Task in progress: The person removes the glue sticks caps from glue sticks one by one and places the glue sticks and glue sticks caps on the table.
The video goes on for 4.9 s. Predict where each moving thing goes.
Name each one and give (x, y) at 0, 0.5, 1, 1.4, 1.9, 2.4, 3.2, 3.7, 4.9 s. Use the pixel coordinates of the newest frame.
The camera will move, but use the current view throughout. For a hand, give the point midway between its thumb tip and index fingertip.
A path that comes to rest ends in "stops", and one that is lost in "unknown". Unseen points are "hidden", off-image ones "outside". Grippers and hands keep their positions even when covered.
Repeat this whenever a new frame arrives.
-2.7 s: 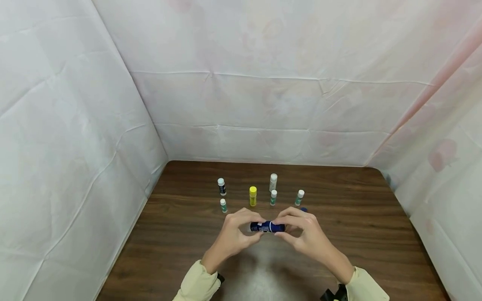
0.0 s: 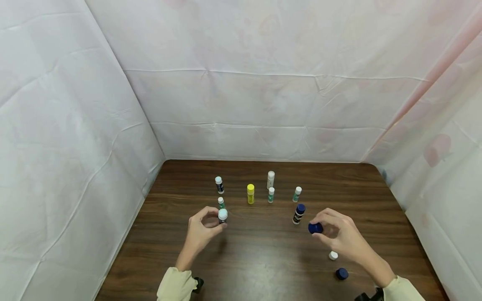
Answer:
dark blue cap: (316, 227) (322, 228) (327, 232) (329, 236) (329, 240) stops
left hand: (221, 222) (218, 221) (217, 223) (217, 224) (217, 225) (217, 225) (216, 218) (222, 210) (254, 212)
right hand: (312, 233) (320, 234) (325, 236) (327, 239) (326, 243) (325, 243) (330, 239) (331, 233) (323, 222)

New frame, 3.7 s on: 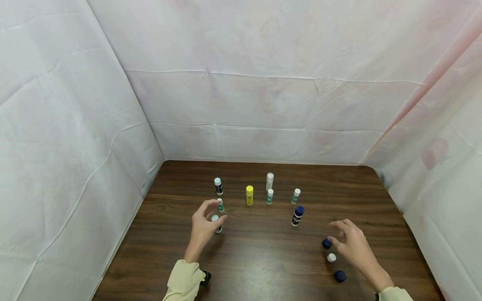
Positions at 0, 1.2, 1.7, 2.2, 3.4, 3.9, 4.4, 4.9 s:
left hand: (221, 211) (253, 213) (262, 216) (273, 215) (293, 218) (297, 218) (296, 217) (293, 214)
right hand: (330, 234) (321, 224) (318, 222) (315, 220) (302, 214) (301, 214) (300, 213) (297, 210)

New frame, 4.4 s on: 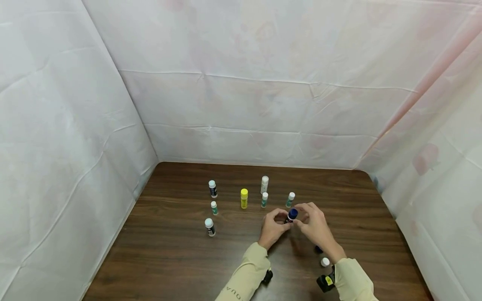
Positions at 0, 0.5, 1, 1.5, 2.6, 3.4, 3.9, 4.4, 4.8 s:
dark blue glue stick: (289, 220) (285, 217) (283, 214) (281, 215) (278, 224) (276, 227) (275, 227) (272, 234) (270, 237)
dark blue cap: (293, 213) (291, 212) (294, 211) (294, 212) (293, 221) (292, 222) (291, 222) (288, 228) (286, 231)
left hand: (290, 221) (287, 218) (286, 216) (284, 216) (281, 227) (278, 231) (279, 231) (275, 238) (273, 241)
right hand: (294, 216) (291, 214) (290, 213) (290, 215) (291, 225) (288, 227) (287, 227) (281, 233) (280, 237)

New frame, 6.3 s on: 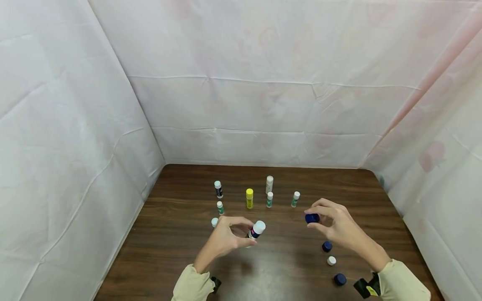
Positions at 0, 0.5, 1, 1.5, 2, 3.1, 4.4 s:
dark blue glue stick: (256, 232) (241, 233) (225, 235) (214, 240) (211, 243) stops
dark blue cap: (312, 217) (318, 222) (321, 228) (321, 234) (317, 243) (313, 256) (313, 257)
left hand: (255, 238) (240, 238) (225, 240) (214, 245) (211, 246) (212, 247) (224, 222)
right hand: (307, 222) (313, 225) (316, 233) (316, 238) (313, 248) (310, 261) (318, 235)

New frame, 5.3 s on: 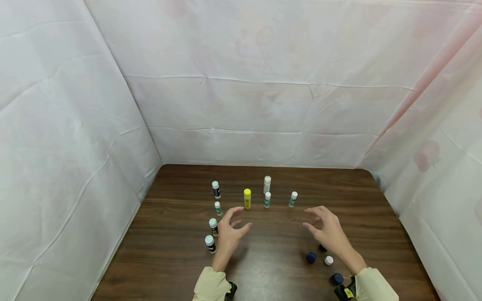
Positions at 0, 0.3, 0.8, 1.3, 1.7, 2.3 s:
left hand: (246, 218) (251, 216) (256, 212) (260, 209) (264, 208) (265, 203)
right hand: (304, 220) (302, 218) (296, 212) (290, 207) (285, 205) (276, 201)

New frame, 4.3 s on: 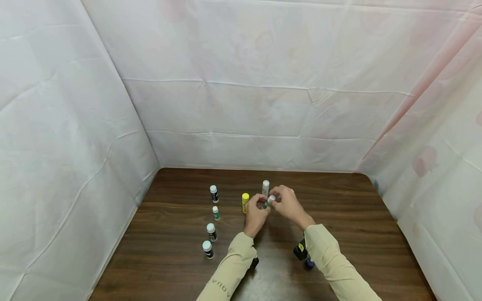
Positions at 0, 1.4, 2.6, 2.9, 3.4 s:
small green glue stick: (267, 203) (264, 215) (265, 223) (263, 221) (258, 219)
small white cap: (272, 198) (274, 210) (276, 219) (280, 216) (288, 218)
left hand: (267, 205) (267, 216) (265, 225) (261, 225) (256, 223)
right hand: (269, 200) (272, 212) (274, 222) (278, 221) (285, 222)

